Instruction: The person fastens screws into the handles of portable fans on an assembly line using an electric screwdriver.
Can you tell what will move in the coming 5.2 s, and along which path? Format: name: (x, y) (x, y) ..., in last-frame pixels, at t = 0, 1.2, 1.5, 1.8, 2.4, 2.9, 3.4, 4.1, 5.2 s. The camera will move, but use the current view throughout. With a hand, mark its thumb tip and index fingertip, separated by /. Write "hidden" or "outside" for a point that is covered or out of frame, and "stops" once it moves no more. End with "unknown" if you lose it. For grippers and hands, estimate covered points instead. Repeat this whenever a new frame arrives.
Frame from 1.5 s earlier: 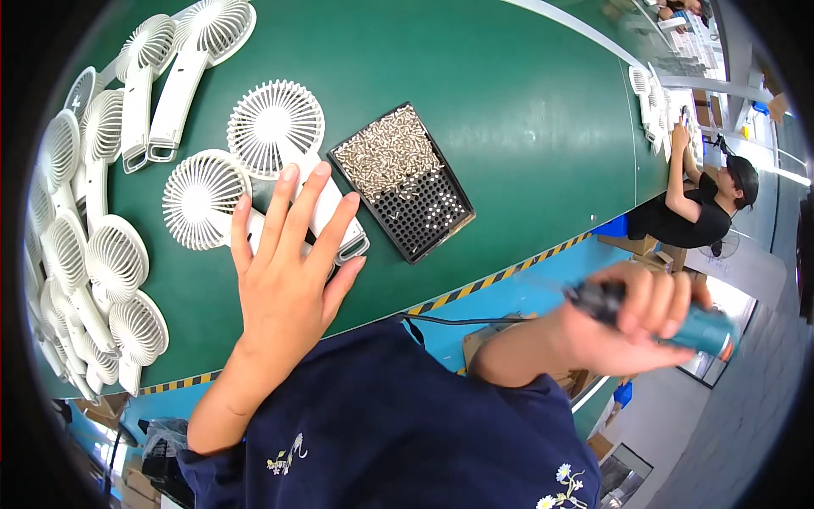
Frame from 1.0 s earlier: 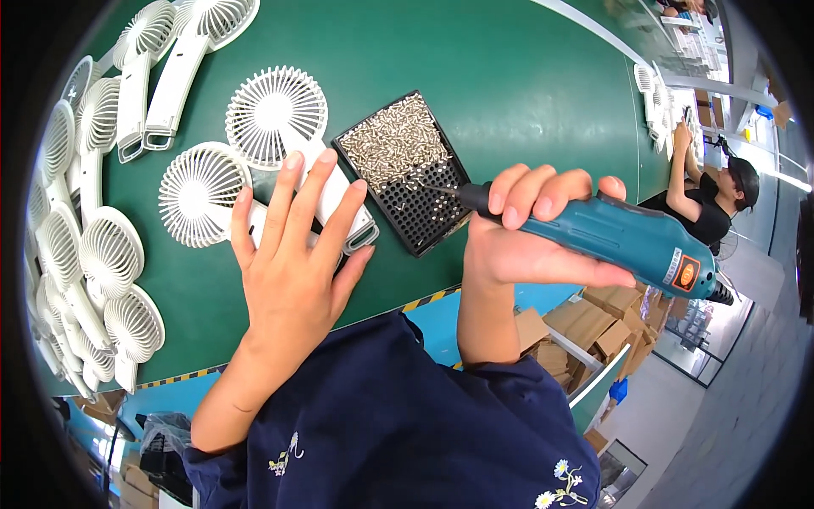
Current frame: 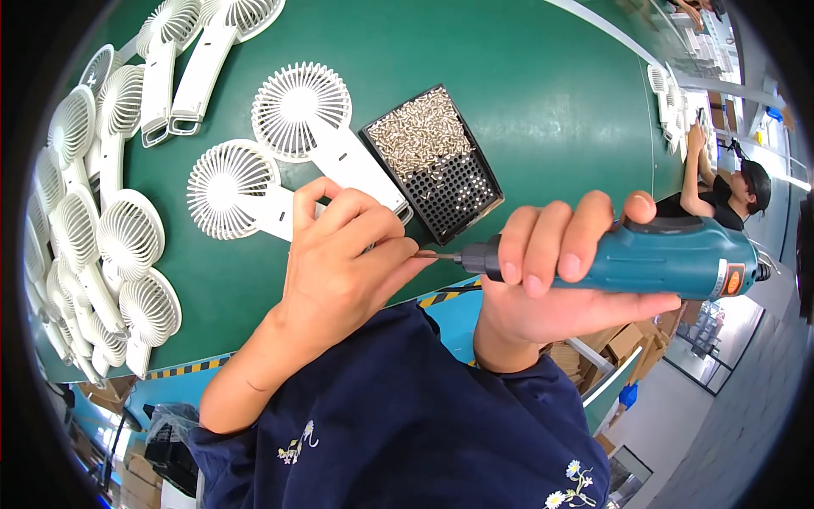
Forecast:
teal electric screwdriver: (623, 260) (599, 290) (618, 292) (609, 287) (633, 325) (612, 325) (568, 302) (613, 235) (596, 267)
left hand: (414, 262)/(407, 249) (375, 240)/(380, 189) (370, 241)/(380, 187) (368, 237)/(381, 185) (411, 284)/(406, 268) (391, 278)/(403, 217) (363, 247)/(369, 192) (361, 245)/(369, 193) (376, 276)/(376, 266)
right hand: (681, 311)/(657, 185) (619, 373)/(587, 203) (651, 359)/(643, 235) (638, 356)/(621, 231) (681, 376)/(678, 279) (653, 392)/(635, 268) (608, 391)/(569, 221) (642, 310)/(625, 172) (631, 324)/(560, 221)

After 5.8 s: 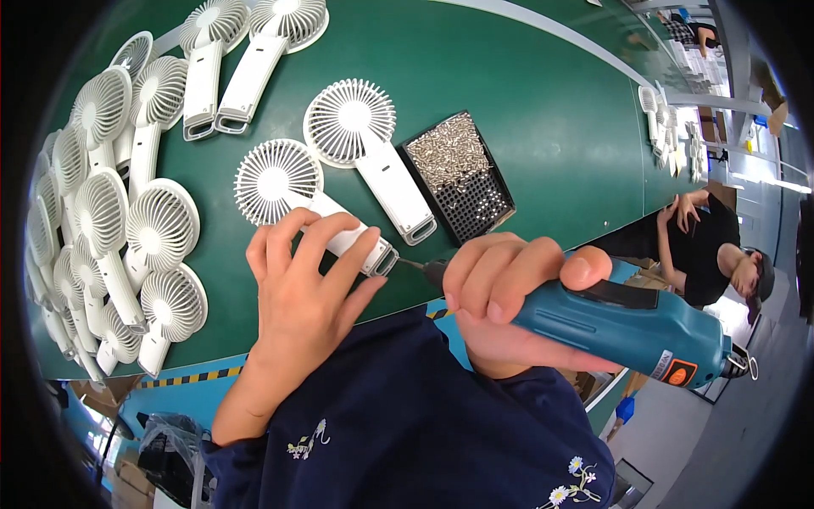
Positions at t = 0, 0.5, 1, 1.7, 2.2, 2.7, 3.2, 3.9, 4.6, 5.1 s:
teal electric screwdriver: (591, 318) (562, 302) (626, 265) (615, 226) (632, 271) (626, 278) (559, 348) (524, 372) (516, 372) (562, 362)
white handheld fan: (310, 204) (310, 205) (307, 205) (309, 204) (308, 203) (308, 203) (312, 206) (307, 206) (302, 208) (295, 212)
left hand: (370, 282)/(372, 236) (368, 274)/(368, 238) (365, 274)/(365, 238) (365, 271)/(365, 234) (420, 268)/(429, 230) (437, 278)/(441, 272) (353, 285)/(360, 235) stops
right hand: (627, 374)/(581, 266) (572, 359)/(531, 247) (647, 328)/(643, 219) (635, 276)/(608, 173) (666, 323)/(657, 225) (666, 318)/(627, 235) (590, 392)/(546, 307) (526, 389)/(488, 324) (504, 390)/(478, 315) (595, 408)/(545, 301)

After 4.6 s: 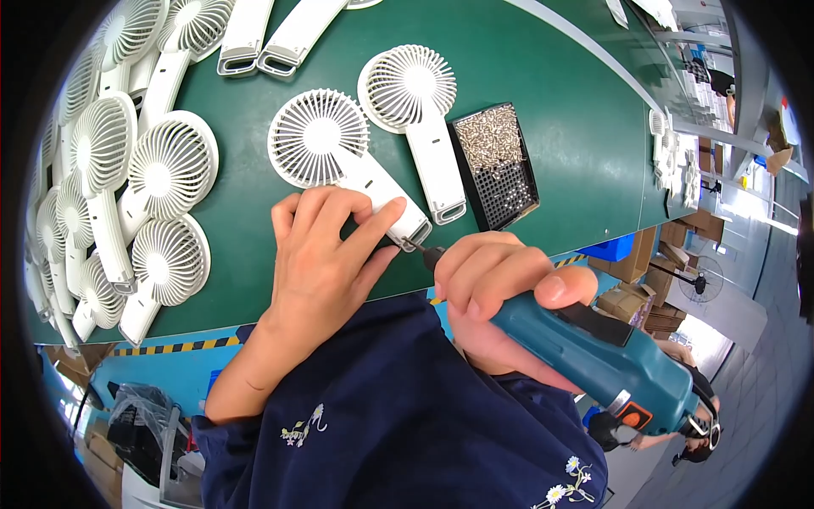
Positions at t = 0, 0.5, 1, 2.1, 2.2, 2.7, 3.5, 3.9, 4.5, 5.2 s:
teal electric screwdriver: (579, 346) (601, 343) (188, 347) hidden hidden hidden hidden hidden (263, 195) (621, 305)
white handheld fan: (422, 123) (422, 123) (422, 123) (442, 117) (555, 133) (651, 226) (659, 202) (659, 201) hidden hidden
white handheld fan: (348, 165) (345, 167) (366, 180) (352, 158) (486, 140) (651, 205) (659, 182) (660, 185) hidden hidden
white handheld fan: (309, 15) (309, 15) (309, 15) (309, 15) (309, 15) (309, 15) (309, 15) (309, 15) (309, 15) outside
white handheld fan: (248, 19) (248, 19) (248, 19) (248, 19) (248, 19) (248, 19) (248, 19) (248, 19) (248, 19) outside
left hand: (379, 255)/(401, 205) (379, 257)/(399, 205) (294, 321)/(288, 315) (237, 279)/(246, 288) (230, 267)/(236, 279) (213, 233)/(222, 255) (204, 215)/(213, 243) (199, 236)/(211, 260) (265, 226)/(244, 192) (347, 40)/outside
right hand: (561, 365)/(551, 291) (618, 391)/(603, 283) (406, 400)/(365, 369) (367, 216)/(420, 178) (467, 206)/(526, 178) (637, 198)/(634, 214) (649, 175)/(656, 202) (644, 190)/(645, 201) (315, 464)/(260, 400) (635, 346)/(659, 249)

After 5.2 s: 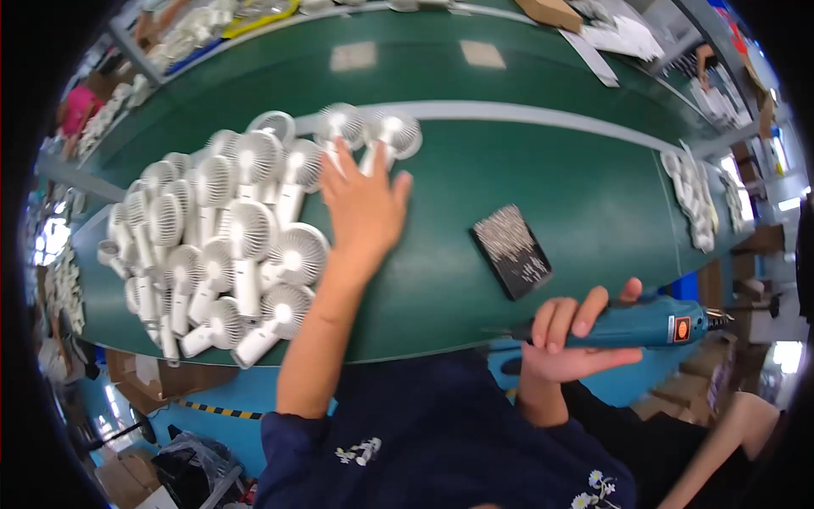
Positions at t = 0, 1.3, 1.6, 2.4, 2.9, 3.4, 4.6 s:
teal electric screwdriver: (617, 326) (621, 261) (617, 257) (609, 293) (587, 308) (600, 305) (591, 301)
white handheld fan: (384, 149) hidden (447, 241) stops
white handheld fan: (337, 144) hidden (399, 254) stops
right hand: (642, 358)/(637, 269) (643, 298)/(617, 225) (641, 292)/(612, 222) (648, 322)/(611, 261) (627, 351)/(584, 261) (626, 350)/(594, 259) (628, 347)/(606, 271)

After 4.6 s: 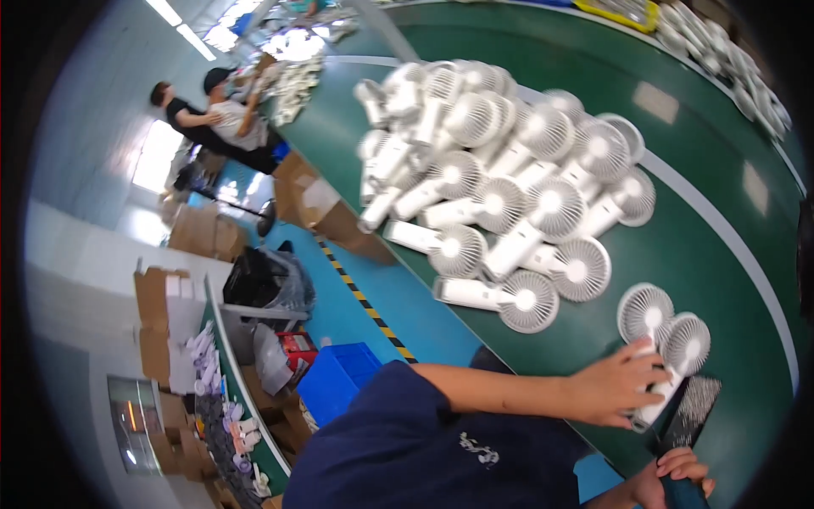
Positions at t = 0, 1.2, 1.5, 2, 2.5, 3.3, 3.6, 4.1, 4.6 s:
teal electric screwdriver: (683, 491) (703, 503) (687, 475) (675, 459) (666, 450) (677, 507) (683, 497) (662, 492) (708, 492)
left hand: (624, 425)/(655, 395) (640, 444)/(645, 432) (636, 439)/(634, 433) (630, 437)/(629, 432) (628, 438)/(626, 431) (595, 406)/(635, 387) (600, 411)/(638, 400) unknown

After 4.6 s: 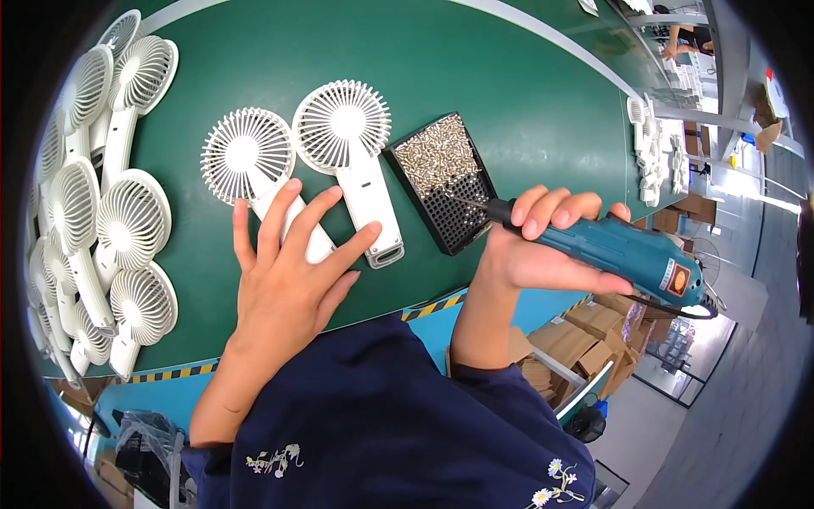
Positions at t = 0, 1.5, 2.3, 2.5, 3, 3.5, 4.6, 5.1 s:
teal electric screwdriver: (598, 248) (578, 314) (556, 340) (546, 367) (521, 337) (499, 364) (512, 440) (516, 428)
left hand: (342, 275)/(369, 233) (386, 303)/(378, 295) (355, 289)/(341, 282) (325, 290)/(310, 277) (317, 281)/(303, 273) (318, 282)/(305, 274) (277, 276)/(298, 281) (282, 276)/(306, 275)
right hand: (627, 304)/(626, 203) (629, 358)/(592, 254) (595, 390)/(546, 285) (558, 418)/(518, 302) (548, 402)/(509, 269) (511, 403)/(484, 306) (555, 446)/(600, 417) (566, 462)/(572, 414)

